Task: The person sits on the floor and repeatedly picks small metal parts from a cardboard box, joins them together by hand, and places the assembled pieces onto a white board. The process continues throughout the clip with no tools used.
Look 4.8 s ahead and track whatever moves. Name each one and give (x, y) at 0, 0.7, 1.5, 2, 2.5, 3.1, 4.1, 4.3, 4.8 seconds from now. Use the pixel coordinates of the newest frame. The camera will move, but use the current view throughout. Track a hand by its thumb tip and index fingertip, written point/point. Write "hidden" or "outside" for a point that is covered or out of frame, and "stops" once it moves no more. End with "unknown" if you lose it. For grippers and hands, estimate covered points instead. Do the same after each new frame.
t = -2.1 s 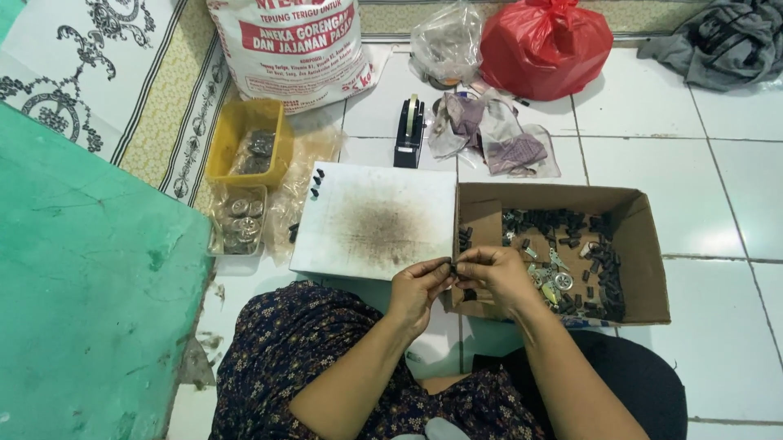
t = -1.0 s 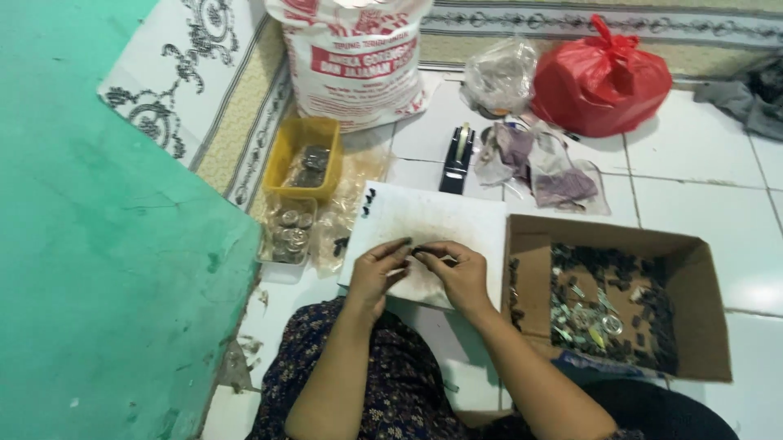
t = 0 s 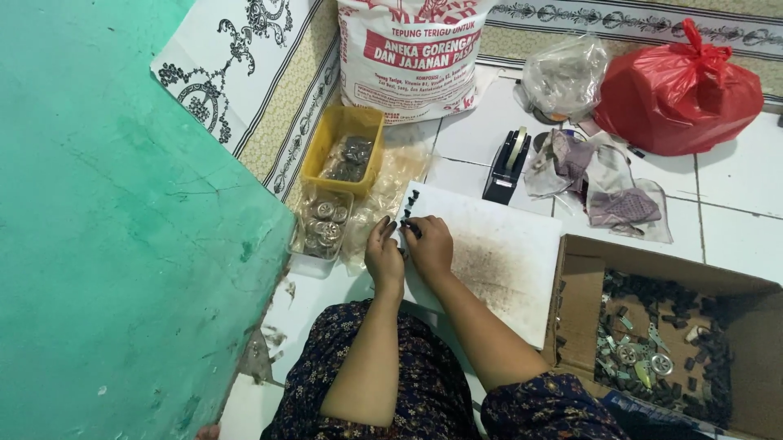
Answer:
small black metal part: (404, 222) (418, 233) stops
small black metal part: hidden hidden hidden (623, 322) (606, 307) (610, 313) (659, 346) (656, 342) (663, 333)
left hand: (393, 244)/(388, 217) (617, 290)/(625, 275) (614, 333)/(613, 327) (627, 334)/(633, 320) (617, 312)/(606, 300) (622, 322)/(611, 309) (674, 352)/(658, 344) (667, 344)/(655, 342) (667, 336)/(659, 328)
right hand: (406, 229)/(408, 223) (645, 303)/(646, 292) (681, 352)/(679, 341) (644, 334)/(639, 325) (607, 342)/(601, 331) (613, 339)/(608, 336) (667, 354)/(678, 341) (670, 353)/(683, 342) (679, 350)/(686, 337)

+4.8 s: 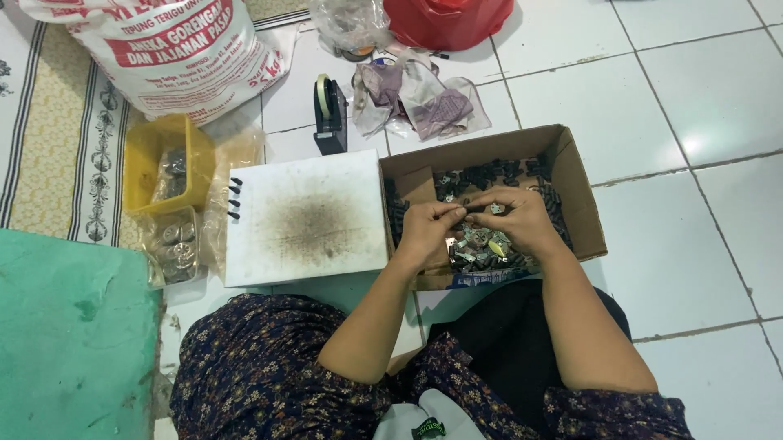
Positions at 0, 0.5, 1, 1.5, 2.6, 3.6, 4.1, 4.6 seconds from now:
small black metal part: (465, 209) (452, 207) (430, 217) (432, 230) (375, 252) (367, 262) (344, 246) (246, 236)
left hand: (466, 210)/(464, 206) (454, 208)/(453, 203) (435, 220)/(432, 210) (440, 235)/(436, 220) (386, 253)/(381, 239) (377, 264)/(372, 252) (358, 246)/(352, 235) (233, 244)/(228, 232)
right hand: (472, 218)/(472, 204) (490, 207)/(487, 193) (495, 245)/(498, 241) (485, 242)/(486, 241) (399, 247)/(393, 232) (382, 264)/(384, 250) (359, 251)/(361, 234) (255, 242)/(255, 228)

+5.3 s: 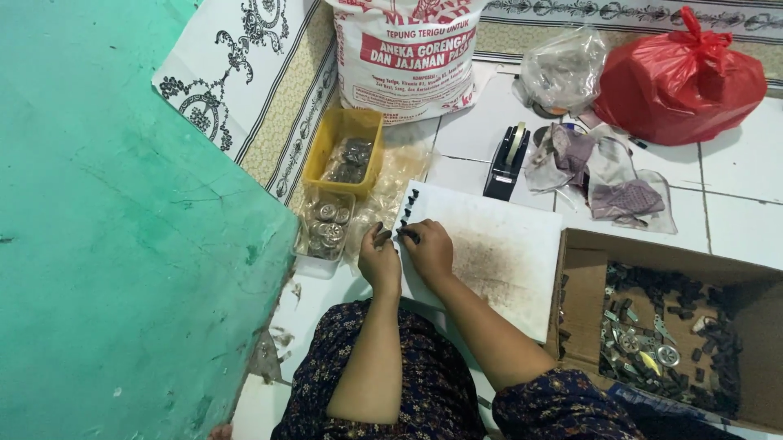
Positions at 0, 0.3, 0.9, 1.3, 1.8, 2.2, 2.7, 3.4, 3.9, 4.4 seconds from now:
small black metal part: hidden hidden hidden hidden hidden hidden (649, 341) (648, 345) (612, 323) (532, 307)
left hand: (386, 242)/(380, 226) (391, 235)/(382, 224) (653, 337)/(656, 322) (637, 359)/(646, 349) (631, 358)/(637, 352) (660, 361)/(676, 347) (661, 350)/(646, 334) (652, 370)/(652, 339) (621, 333)/(606, 311) (536, 312)/(530, 297)
right hand: (404, 238)/(404, 230) (440, 246)/(440, 235) (721, 363)/(734, 352) (708, 373)/(714, 373) (682, 376)/(691, 373) (671, 356)/(660, 350) (659, 345)/(660, 333) (651, 359)/(650, 350) (680, 329)/(674, 328) (564, 324)/(569, 308)

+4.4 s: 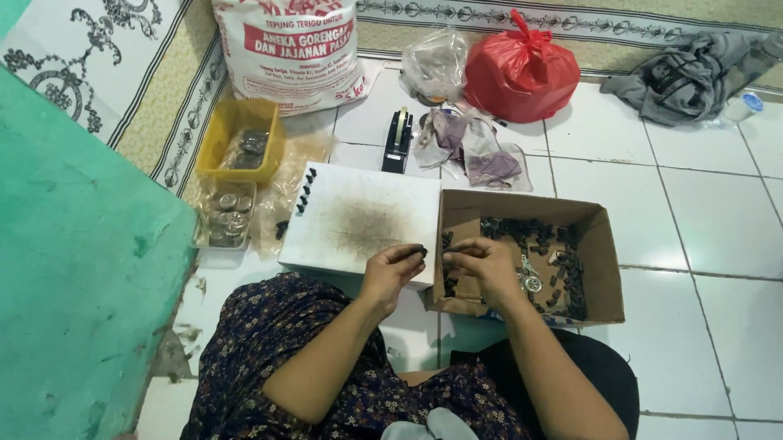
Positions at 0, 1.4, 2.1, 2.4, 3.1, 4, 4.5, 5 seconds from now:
small black metal part: (421, 252) (428, 256) (397, 238) (365, 218) (340, 177) stops
left hand: (423, 254)/(419, 245) (429, 257)/(426, 254) (397, 239)/(396, 234) (365, 222)/(365, 217) (357, 215)/(352, 209) (387, 220)/(385, 208) (530, 266)/(534, 257) (509, 297)/(518, 293)
right hand: (444, 258)/(449, 246) (432, 264)/(431, 251) (400, 245)/(401, 232) (372, 228)/(372, 218) (347, 182)/(346, 176) (442, 201)/(443, 189) (586, 286)/(590, 279) (562, 303)/(569, 299)

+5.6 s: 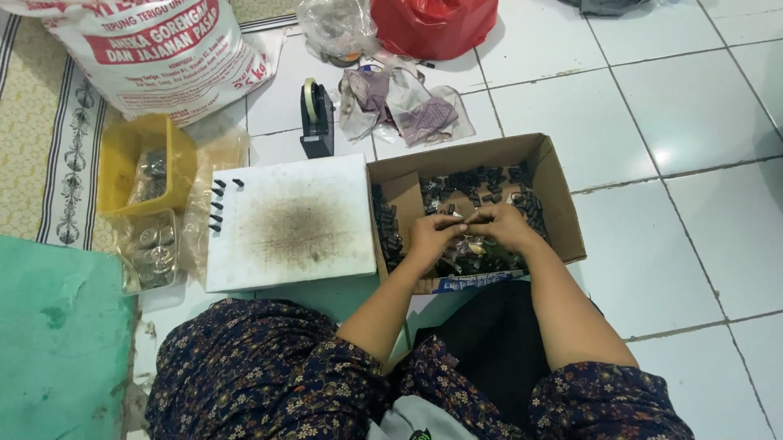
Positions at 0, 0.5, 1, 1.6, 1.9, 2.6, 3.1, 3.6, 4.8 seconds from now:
small black metal part: (462, 224) (435, 219) (425, 225) (367, 253) (362, 256) (351, 254) (278, 219) (235, 185) (235, 191)
left hand: (466, 227)/(461, 219) (444, 219)/(436, 213) (432, 232)/(420, 218) (369, 265)/(366, 251) (365, 263)/(363, 251) (355, 254)/(354, 245) (286, 225)/(283, 213) (237, 220)/(231, 212) (422, 242)/(430, 232)
right hand: (464, 230)/(465, 221) (473, 247)/(475, 237) (470, 238)/(474, 233) (381, 251)/(377, 241) (372, 255)/(370, 245) (361, 258)/(356, 248) (285, 227)/(288, 213) (244, 188)/(245, 181) (456, 200)/(463, 191)

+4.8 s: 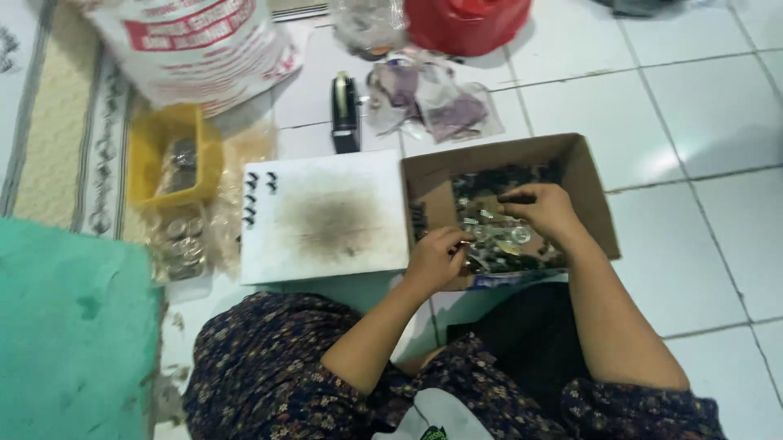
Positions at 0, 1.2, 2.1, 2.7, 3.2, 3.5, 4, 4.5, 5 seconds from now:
small black metal part: hidden hidden hidden (479, 229) (473, 229) (470, 229) (462, 246) (437, 268) (415, 281)
left hand: (462, 248)/(470, 239) (482, 245)/(484, 242) (468, 255)/(470, 256) (486, 244)/(481, 221) (477, 231)/(476, 223) (474, 234)/(474, 221) (466, 254)/(461, 237) (443, 277)/(434, 258) (414, 292)/(406, 276)
right hand: (499, 207)/(504, 198) (505, 245)/(504, 238) (505, 259)/(507, 252) (491, 234)/(495, 220) (492, 244)/(490, 238) (494, 250)/(493, 242) (499, 252)/(501, 245) (471, 249)/(472, 236) (425, 278)/(426, 269)

